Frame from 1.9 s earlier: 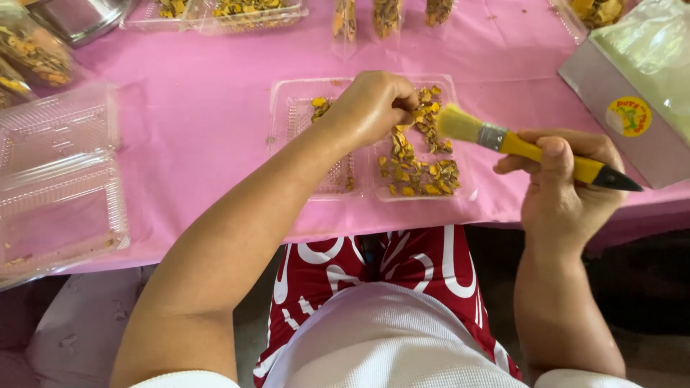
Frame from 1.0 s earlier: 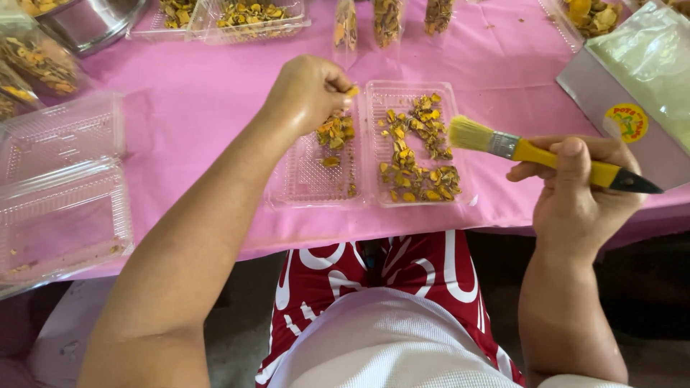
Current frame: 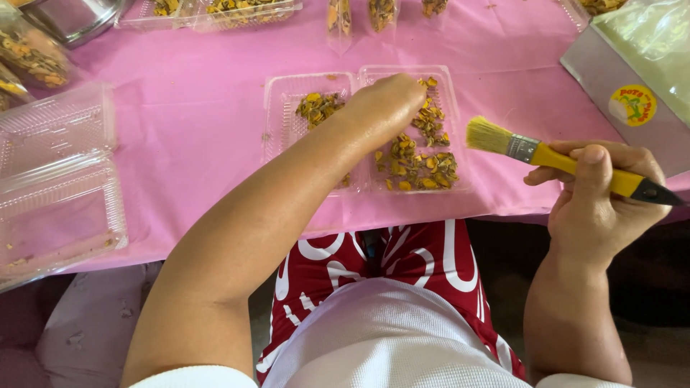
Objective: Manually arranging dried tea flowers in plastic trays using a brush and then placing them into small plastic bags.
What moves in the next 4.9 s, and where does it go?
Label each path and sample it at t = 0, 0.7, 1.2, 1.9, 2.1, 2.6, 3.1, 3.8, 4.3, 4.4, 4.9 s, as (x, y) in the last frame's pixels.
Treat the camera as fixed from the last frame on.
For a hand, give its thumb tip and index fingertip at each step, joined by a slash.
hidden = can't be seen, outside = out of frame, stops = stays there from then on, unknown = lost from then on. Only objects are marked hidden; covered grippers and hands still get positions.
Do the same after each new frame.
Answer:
yellow paintbrush: (569, 164) (486, 136) (544, 148) (595, 245) (605, 242) (615, 224) (540, 200) (578, 167) (543, 174) (513, 171) (498, 168)
small yellow dried flower piece: hidden (399, 97) (333, 85) hidden hidden hidden hidden hidden hidden hidden hidden
left hand: (395, 117)/(401, 108) (396, 97)/(399, 93) (328, 80)/(335, 83) (431, 285)/(461, 294) (433, 284)/(451, 296) (449, 274)/(471, 268) (412, 160)/(416, 111) (330, 87)/(345, 75) (424, 117)/(414, 119) (399, 105)/(412, 115) (379, 109)/(408, 106)
right hand: (594, 146)/(583, 160) (493, 120)/(487, 126) (561, 130)/(554, 142) (672, 278)/(631, 273) (664, 260)/(634, 253) (684, 237)/(637, 248) (555, 197)/(552, 196) (595, 147)/(588, 160) (547, 161)/(548, 174) (512, 161)/(512, 169) (500, 155)/(497, 167)

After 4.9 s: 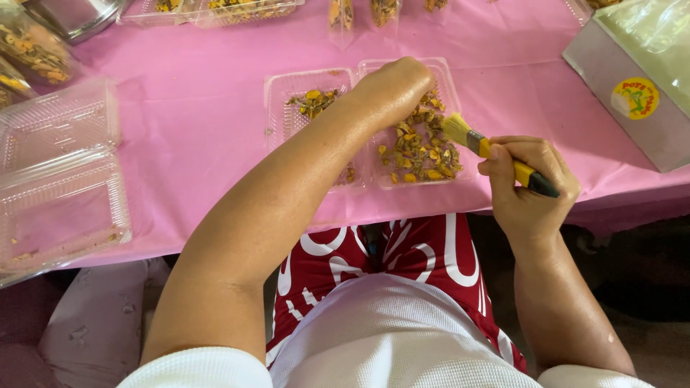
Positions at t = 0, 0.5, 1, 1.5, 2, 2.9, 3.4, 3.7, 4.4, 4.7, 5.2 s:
yellow paintbrush: (498, 157) (472, 138) (520, 122) (550, 138) (555, 147) (526, 152) (484, 139) (493, 121) (494, 125) (506, 103) (497, 116)
small yellow dried flower piece: hidden (412, 80) (355, 62) hidden hidden hidden hidden hidden hidden hidden hidden
left hand: (379, 100)/(409, 96) (406, 92)/(409, 85) (348, 75)/(350, 69) (362, 66)/(366, 75) (393, 114)/(403, 109) (410, 135)/(415, 93) (409, 89)/(407, 84) (410, 97)/(413, 87) (408, 90)/(411, 81) (417, 90)/(420, 77) (413, 109)/(418, 91)
right hand: (501, 144)/(497, 157) (474, 128)/(471, 140) (533, 107)/(534, 117) (563, 116)/(558, 131) (570, 128)/(559, 140) (537, 136)/(532, 145) (492, 120)/(484, 129) (504, 98)/(497, 117) (507, 99)/(501, 122) (523, 84)/(516, 103) (510, 98)/(513, 112)

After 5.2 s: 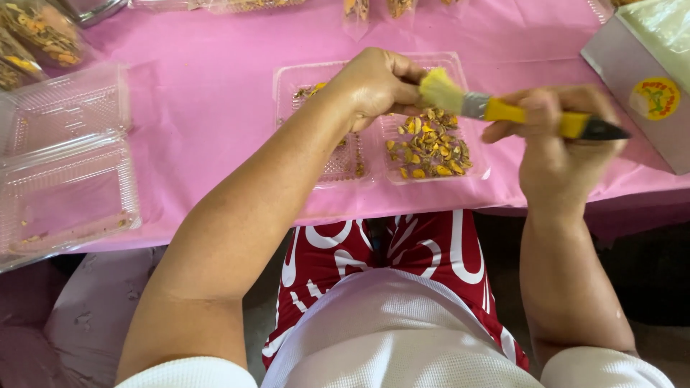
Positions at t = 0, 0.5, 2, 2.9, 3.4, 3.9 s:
yellow paintbrush: (520, 114) (529, 124) (564, 144) (521, 134) (563, 105) (528, 128)
pinch of dried tea flowers: (424, 88) (405, 85) hidden hidden hidden hidden
left hand: (430, 105)/(435, 87) (402, 82)/(407, 74) (409, 127)/(412, 136) (428, 108)/(431, 93) (437, 103)/(438, 87) (429, 105)/(432, 88)
right hand: (536, 96)/(536, 111) (530, 102)/(534, 112) (576, 123)/(574, 143) (534, 108)/(522, 131) (607, 95)/(590, 106) (542, 101)/(530, 122)

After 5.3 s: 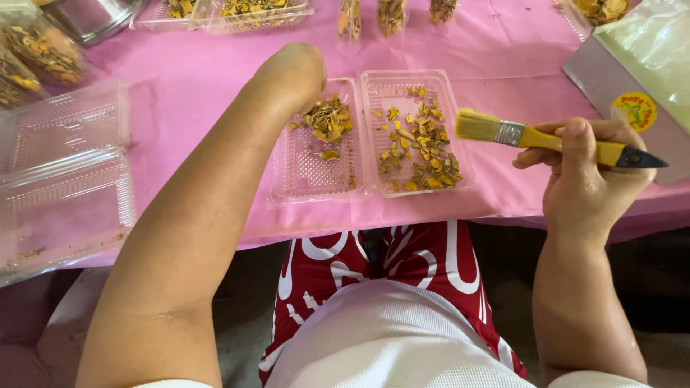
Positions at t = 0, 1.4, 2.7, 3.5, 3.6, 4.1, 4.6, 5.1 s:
yellow paintbrush: (558, 142) (476, 140) (491, 127) (523, 137) (504, 138) (516, 125) (525, 125) (526, 143)
pinch of dried tea flowers: hidden hidden hidden (420, 108) (418, 113) (421, 113) (420, 106) (335, 73)
left hand: (290, 103)/(299, 105) (420, 104)/(427, 93) (421, 135)/(422, 146) (420, 108)/(422, 99) (420, 113)/(425, 99) (421, 119)/(425, 106) (419, 110)/(420, 98) (344, 82)/(344, 72)
right hand: (576, 122)/(564, 138) (456, 157)/(457, 152) (469, 138)/(475, 133) (547, 125)/(527, 131) (517, 124)/(497, 134) (538, 114)/(519, 129) (556, 116)/(531, 123) (536, 122)/(523, 138)

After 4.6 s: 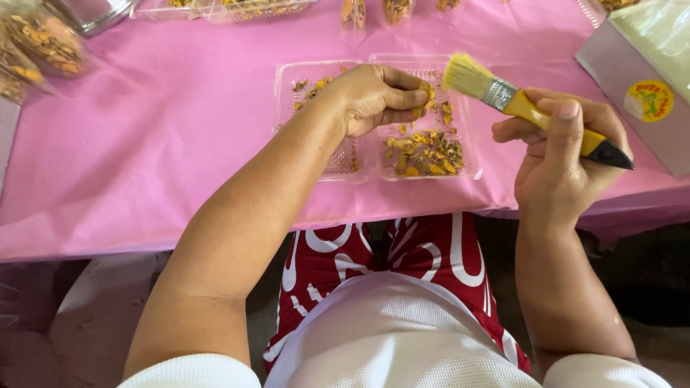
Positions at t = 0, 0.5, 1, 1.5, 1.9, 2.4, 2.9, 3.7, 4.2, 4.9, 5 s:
yellow paintbrush: (535, 114) (536, 133) (531, 136) (513, 137) (519, 135) (521, 140) (497, 141) (518, 133) (515, 136) (500, 136) (496, 136)
pinch of dried tea flowers: (425, 97) (338, 63) hidden hidden hidden hidden hidden hidden hidden hidden hidden
pinch of dried tea flowers: hidden hidden hidden hidden hidden hidden (416, 102) (404, 82) (337, 79) hidden hidden
left hand: (424, 101)/(425, 88) (347, 72)/(347, 62) (290, 81)/(312, 84) (417, 157)/(419, 166) (445, 157)/(440, 160) (436, 142)/(436, 136) (416, 108)/(420, 98) (402, 85)/(408, 76) (347, 69)/(336, 85) (399, 127)/(404, 142) (399, 135)/(408, 147)
right hand: (568, 104)/(541, 113) (546, 111)/(532, 128) (539, 115)/(528, 131) (516, 119)/(503, 124) (522, 119)/(509, 124) (520, 122)/(508, 127) (503, 122)/(487, 131) (524, 112)/(506, 123) (518, 118)/(502, 123) (501, 122)/(490, 129) (497, 121)/(488, 128)

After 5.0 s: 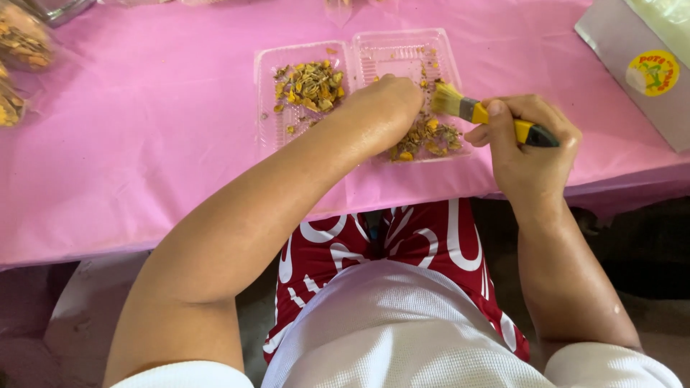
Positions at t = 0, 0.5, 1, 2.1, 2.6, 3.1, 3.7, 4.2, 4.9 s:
yellow paintbrush: (494, 117) (491, 119) (504, 120) (520, 99) (538, 117) (545, 113) (485, 86) stops
pinch of dried tea flowers: hidden hidden (411, 109) (417, 84) (360, 53) hidden hidden hidden hidden
left hand: (392, 120)/(401, 132) (414, 136)/(418, 148) (407, 120)/(424, 110) (418, 84)/(420, 70) (360, 57)/(366, 56) (305, 54)/(317, 65) (400, 99)/(438, 57) (426, 100)/(435, 110) (441, 130)/(444, 139)
right hand: (495, 101)/(485, 109) (494, 102)/(483, 113) (508, 99)/(494, 106) (547, 72)/(517, 94) (558, 93)/(537, 112) (564, 88)/(543, 106) (464, 111)/(469, 98) (462, 109)/(461, 100) (471, 106)/(463, 98)

